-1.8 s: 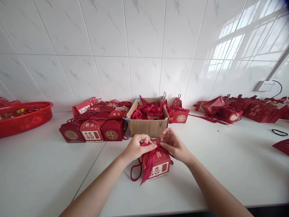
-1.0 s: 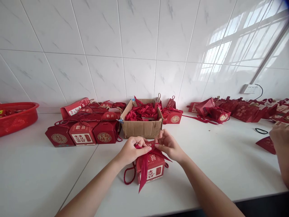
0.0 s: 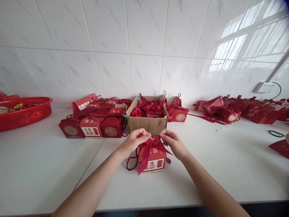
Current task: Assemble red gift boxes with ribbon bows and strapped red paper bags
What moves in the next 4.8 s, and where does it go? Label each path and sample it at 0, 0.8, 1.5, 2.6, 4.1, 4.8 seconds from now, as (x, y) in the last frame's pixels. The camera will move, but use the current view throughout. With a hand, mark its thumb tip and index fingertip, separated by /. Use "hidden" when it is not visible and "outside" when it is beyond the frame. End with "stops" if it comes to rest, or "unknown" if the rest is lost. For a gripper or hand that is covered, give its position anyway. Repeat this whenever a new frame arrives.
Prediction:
red gift box with ribbon bow: (153, 157) (153, 158) (155, 159) (183, 149) (174, 123) (173, 122)
left hand: (152, 135)/(148, 140) (148, 132)/(152, 138) (150, 137)/(142, 144) (150, 135)/(149, 135) (136, 130)/(128, 124) (132, 127)/(129, 124)
right hand: (160, 134)/(161, 138) (162, 135)/(164, 140) (153, 147)/(154, 149) (180, 138)/(184, 140) (166, 125)/(164, 114) (168, 127)/(165, 114)

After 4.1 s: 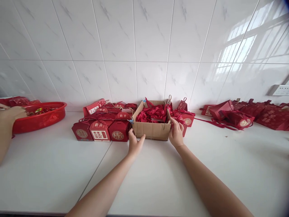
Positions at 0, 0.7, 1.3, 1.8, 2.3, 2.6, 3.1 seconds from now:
left hand: (143, 134)/(135, 127) (138, 131)/(135, 128) (142, 135)/(135, 127) (147, 144)/(146, 133) (148, 145)/(146, 132) (147, 139)/(145, 134) (146, 140)/(143, 135)
right hand: (172, 130)/(170, 118) (174, 131)/(171, 118) (168, 130)/(169, 120) (153, 140)/(151, 139) (153, 143)/(149, 135) (152, 143)/(150, 133) (152, 142)/(155, 139)

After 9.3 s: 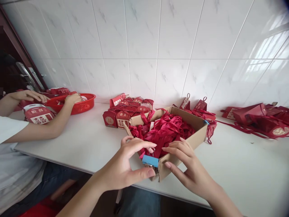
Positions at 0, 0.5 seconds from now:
left hand: (154, 168)/(156, 147) (157, 161)/(154, 156)
right hand: (168, 162)/(162, 151) (166, 160)/(163, 157)

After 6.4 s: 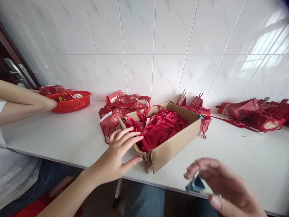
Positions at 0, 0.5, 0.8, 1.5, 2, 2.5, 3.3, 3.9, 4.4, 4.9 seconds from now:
blue binder clip: (195, 185) (155, 134) (156, 135) (158, 142) (148, 147) (145, 148) (154, 140) (151, 170) (149, 199) (148, 147)
left hand: (139, 156)/(144, 140) (142, 155)/(144, 143) (145, 153)/(150, 142) (153, 154)/(148, 146) (154, 154)/(147, 145) (154, 155)/(148, 146) (155, 155)/(147, 148) unknown
right hand: (211, 196)/(197, 166) (159, 132)/(157, 128) (160, 129)/(158, 129) (163, 147)/(162, 132) (153, 148)/(151, 139) (147, 152)/(146, 143) (163, 150)/(159, 128) unknown

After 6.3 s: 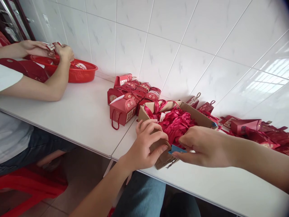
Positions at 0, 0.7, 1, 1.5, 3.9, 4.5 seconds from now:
cardboard box of red ribbons: (174, 130) (184, 131) (184, 131) (184, 130) (184, 137) (191, 148)
blue binder clip: (176, 149) (178, 149) (178, 149) (178, 151) (141, 127) (141, 127)
left hand: (165, 144)/(167, 144) (162, 147)/(172, 138) (161, 150)/(167, 135) (164, 147)/(173, 140) (146, 143)/(136, 126) (151, 161)/(137, 139)
right hand: (174, 155)/(197, 154) (199, 138)/(201, 148) (197, 156)/(188, 127) (181, 146)/(177, 137) (241, 149)/(234, 149) unknown

